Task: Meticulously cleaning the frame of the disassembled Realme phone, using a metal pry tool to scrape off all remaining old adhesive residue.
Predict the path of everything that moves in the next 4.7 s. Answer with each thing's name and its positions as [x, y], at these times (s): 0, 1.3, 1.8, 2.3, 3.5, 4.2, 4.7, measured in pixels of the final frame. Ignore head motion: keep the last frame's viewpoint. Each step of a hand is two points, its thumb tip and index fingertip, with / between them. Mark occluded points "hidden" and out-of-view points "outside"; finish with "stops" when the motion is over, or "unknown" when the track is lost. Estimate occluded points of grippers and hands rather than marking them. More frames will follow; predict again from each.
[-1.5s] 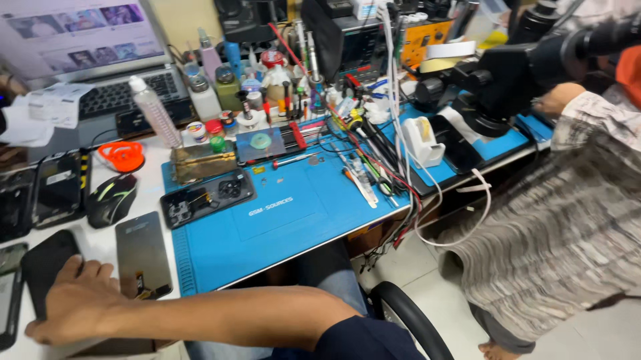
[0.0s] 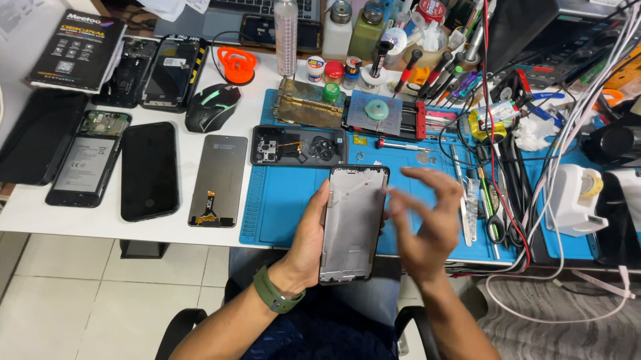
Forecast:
phone frame with silver inner plate: [353, 225] [293, 188] [351, 196] [337, 216] [333, 210] [331, 212] [336, 215]
small black brush tool: hidden hidden hidden [519, 176] [369, 4] [384, 192] [344, 247]
left hand: [330, 183]/[373, 196] [249, 170]/[296, 148] [358, 229]/[314, 155] [315, 243]/[295, 188] [315, 244]/[296, 189] [313, 247]/[293, 192] [312, 251]/[295, 198]
right hand: [381, 216]/[378, 196] [457, 198]/[455, 189] [492, 194]/[497, 190] [509, 184]/[507, 176] [385, 12]/[391, 19] [389, 200]/[380, 188] [336, 250]/[328, 240]

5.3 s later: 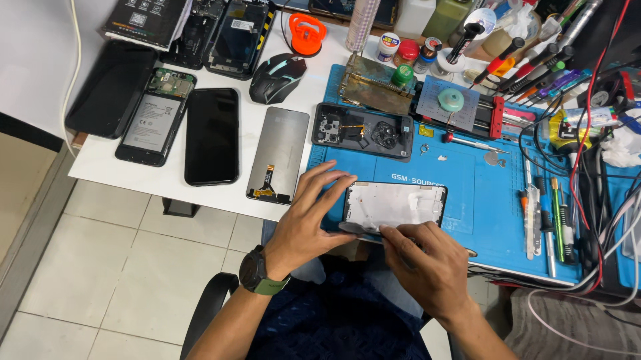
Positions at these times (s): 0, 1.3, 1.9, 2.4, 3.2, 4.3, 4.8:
phone frame with silver inner plate: [395, 208] [392, 211] [391, 206] [327, 217] [353, 236] [362, 248] [361, 249]
small black brush tool: [404, 240] [484, 263] [505, 144] outside [449, 184] [429, 167] [401, 170]
left hand: [365, 241]/[357, 184] [362, 238]/[354, 188] [370, 239]/[357, 175] [292, 189]/[348, 177] [322, 194]/[380, 194] [333, 199]/[394, 205] [330, 201]/[390, 206]
right hand: [387, 239]/[384, 232] [472, 260]/[473, 253] [497, 155]/[498, 144] outside [445, 191]/[451, 184] [427, 178]/[421, 168] [394, 182]/[390, 170]

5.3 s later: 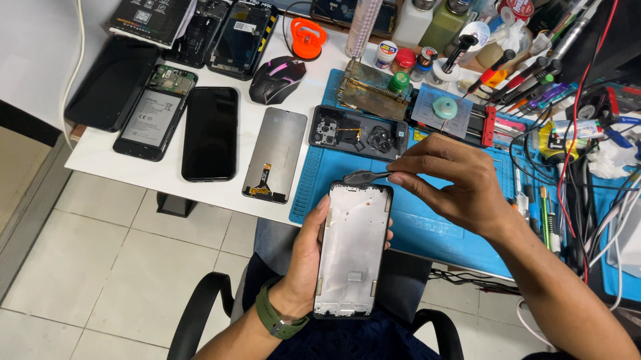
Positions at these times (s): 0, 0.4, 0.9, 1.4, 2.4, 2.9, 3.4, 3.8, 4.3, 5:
phone frame with silver inner plate: [353, 251] [329, 248] [249, 253] [237, 286] [351, 259] [355, 260] [356, 260] [350, 257] [352, 261] [346, 246]
small black brush tool: [399, 174] [362, 163] [235, 176] [211, 196] [405, 176] [417, 183] [405, 179] [416, 179] [387, 179] [435, 188]
left hand: [325, 202]/[383, 208] [297, 202]/[357, 201] [199, 225]/[258, 204] [177, 249]/[252, 221] [322, 209]/[383, 212] [328, 209]/[387, 212] [331, 209]/[388, 213] [325, 207]/[384, 212] [328, 209]/[386, 217] [317, 198]/[373, 201]
right hand: [392, 186]/[390, 175] [361, 178]/[356, 167] [234, 192]/[224, 181] [216, 214]/[205, 205] [397, 192]/[396, 179] [407, 197]/[410, 188] [396, 190]/[396, 180] [408, 192]/[409, 182] [378, 188]/[378, 182] [425, 199]/[429, 193]

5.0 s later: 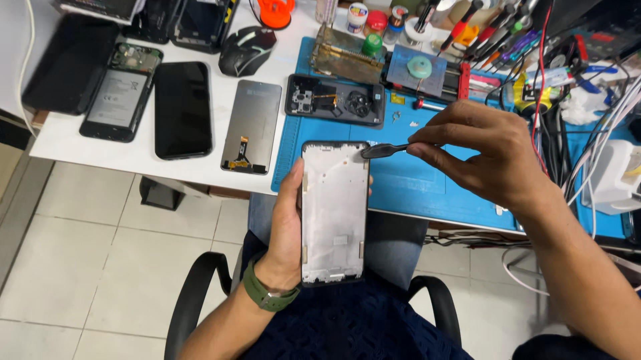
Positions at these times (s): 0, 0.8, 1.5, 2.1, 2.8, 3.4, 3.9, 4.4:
phone frame with silver inner plate: [335, 213] [340, 154] [344, 168] [345, 178] [397, 169] [369, 177] stops
small black brush tool: [418, 146] [389, 247] [370, 216] [382, 157] [536, 152] hidden hidden hidden
left hand: [300, 166]/[358, 166] [297, 126]/[355, 114] [293, 151]/[363, 137] [310, 154]/[348, 132] [371, 203]/[372, 136] [325, 207]/[326, 150] [336, 207]/[331, 152] [335, 208]/[330, 154]
right hand: [409, 158]/[413, 151] [382, 247]/[390, 242] [362, 216]/[364, 216] [391, 156]/[386, 153] [527, 155]/[536, 142] [537, 183]/[532, 176] [553, 186]/[540, 172] [525, 211]/[530, 198]

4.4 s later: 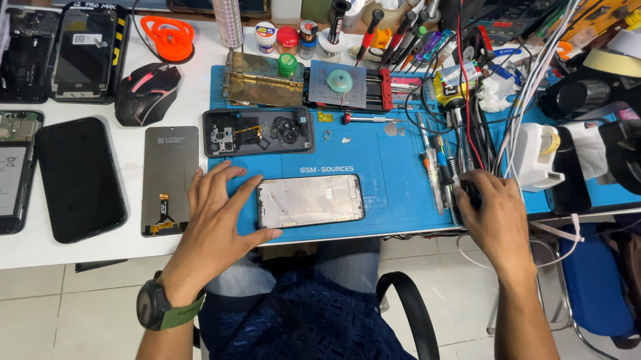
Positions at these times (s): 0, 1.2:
right hand: [461, 200]/[464, 186] [449, 182]/[448, 168]

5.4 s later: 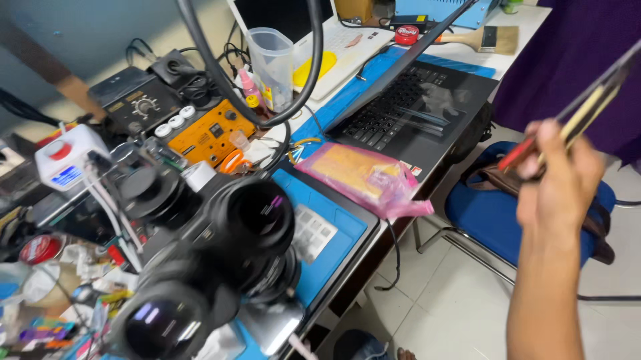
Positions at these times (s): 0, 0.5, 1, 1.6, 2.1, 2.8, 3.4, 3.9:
red-handled metal screwdriver: [556, 120] outside hidden hidden outside outside outside outside
flat black and gold pry tool: [581, 120] outside outside outside outside [178, 81] outside outside
right hand: [545, 130]/[533, 137] outside outside outside outside [184, 136]/[196, 124] outside outside

